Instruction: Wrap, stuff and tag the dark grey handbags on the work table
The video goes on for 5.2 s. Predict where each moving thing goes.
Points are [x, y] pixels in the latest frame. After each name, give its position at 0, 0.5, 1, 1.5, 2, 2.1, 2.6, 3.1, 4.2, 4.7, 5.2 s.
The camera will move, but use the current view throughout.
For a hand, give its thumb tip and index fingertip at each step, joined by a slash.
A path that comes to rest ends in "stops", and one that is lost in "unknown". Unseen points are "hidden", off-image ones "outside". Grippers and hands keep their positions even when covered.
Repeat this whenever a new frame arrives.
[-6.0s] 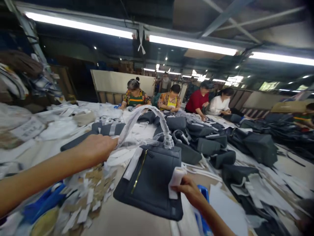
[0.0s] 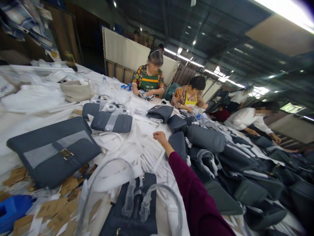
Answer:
dark grey handbag with gold zipper: [132, 213] [132, 213] outside outside outside stops
white wrapping sheet: hidden [142, 137] [180, 135] [174, 231] [167, 193] [165, 194] outside outside outside outside outside
right hand: [154, 135]/[152, 135] [154, 152]/[153, 148] [193, 140]/[188, 139] [191, 188]/[186, 188] [188, 176]/[184, 174] [184, 174]/[181, 172] [150, 199]/[145, 197] [145, 215]/[139, 214] outside outside outside

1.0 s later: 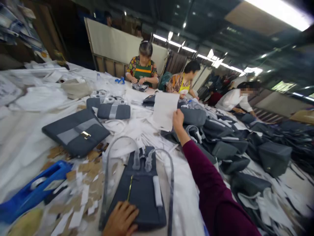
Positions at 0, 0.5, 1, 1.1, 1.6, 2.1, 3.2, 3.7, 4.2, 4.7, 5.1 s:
white wrapping sheet: [165, 110] [167, 171] [160, 153] [159, 154] [142, 182] [145, 194] [146, 201] [143, 194] [138, 201] [147, 207] [152, 211]
plastic-wrapped grey bag strap: [172, 177] [172, 177] [172, 177] [172, 177] [172, 177] [172, 177] [172, 177] [172, 177] [172, 177] [173, 184] [172, 183]
left hand: [134, 225]/[140, 213] [153, 218]/[150, 207] [162, 213]/[164, 202] [163, 221]/[165, 211] outside outside/[159, 232] [124, 194]/[124, 190] [125, 184]/[124, 175] [119, 189]/[123, 182] [141, 206]/[148, 193] [141, 207]/[148, 192]
right hand: [175, 114]/[172, 114] [174, 143]/[171, 143] [174, 138]/[171, 138] [171, 137]/[169, 137] [150, 157]/[146, 157] [148, 168]/[144, 168] [153, 193]/[157, 181] [156, 189]/[155, 181] [154, 198]/[151, 189] [169, 185]/[173, 182] [165, 185]/[169, 177]

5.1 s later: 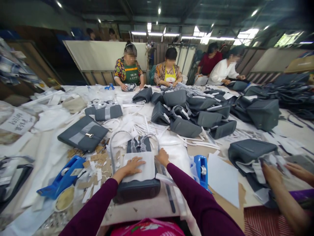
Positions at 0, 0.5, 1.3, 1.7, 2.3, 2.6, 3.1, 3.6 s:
white wrapping sheet: [140, 166] [141, 168] [144, 169] [144, 169] [135, 184] stops
plastic-wrapped grey bag strap: [159, 151] [167, 145] [178, 161] [170, 150] [129, 147] [118, 148] [127, 150] [125, 150]
left hand: [140, 172]/[145, 163] [143, 170]/[145, 161] [144, 150]/[144, 147] [145, 148]/[144, 146] [137, 158]/[140, 157] [127, 154]/[131, 153] [134, 163]/[135, 161] [125, 160]/[128, 158]
right hand: [158, 156]/[161, 150] [158, 139]/[160, 136] [157, 145]/[150, 133] [156, 138]/[151, 129] [140, 138]/[142, 132] [140, 178]/[139, 178] [136, 163]/[137, 165] [135, 164]/[127, 164]

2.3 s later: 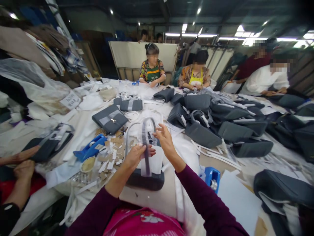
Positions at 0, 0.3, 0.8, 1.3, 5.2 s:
plastic-wrapped grey bag strap: [145, 134] [137, 133] [143, 137] [141, 137] [155, 138]
left hand: [149, 146]/[152, 147] [141, 141]/[144, 141] [145, 150]/[147, 149] [139, 145]/[141, 145] [159, 144]/[159, 144]
right hand: [155, 130]/[158, 125] [148, 165]/[147, 165] [147, 151]/[147, 154] [146, 152]/[139, 150] [148, 151]/[150, 151]

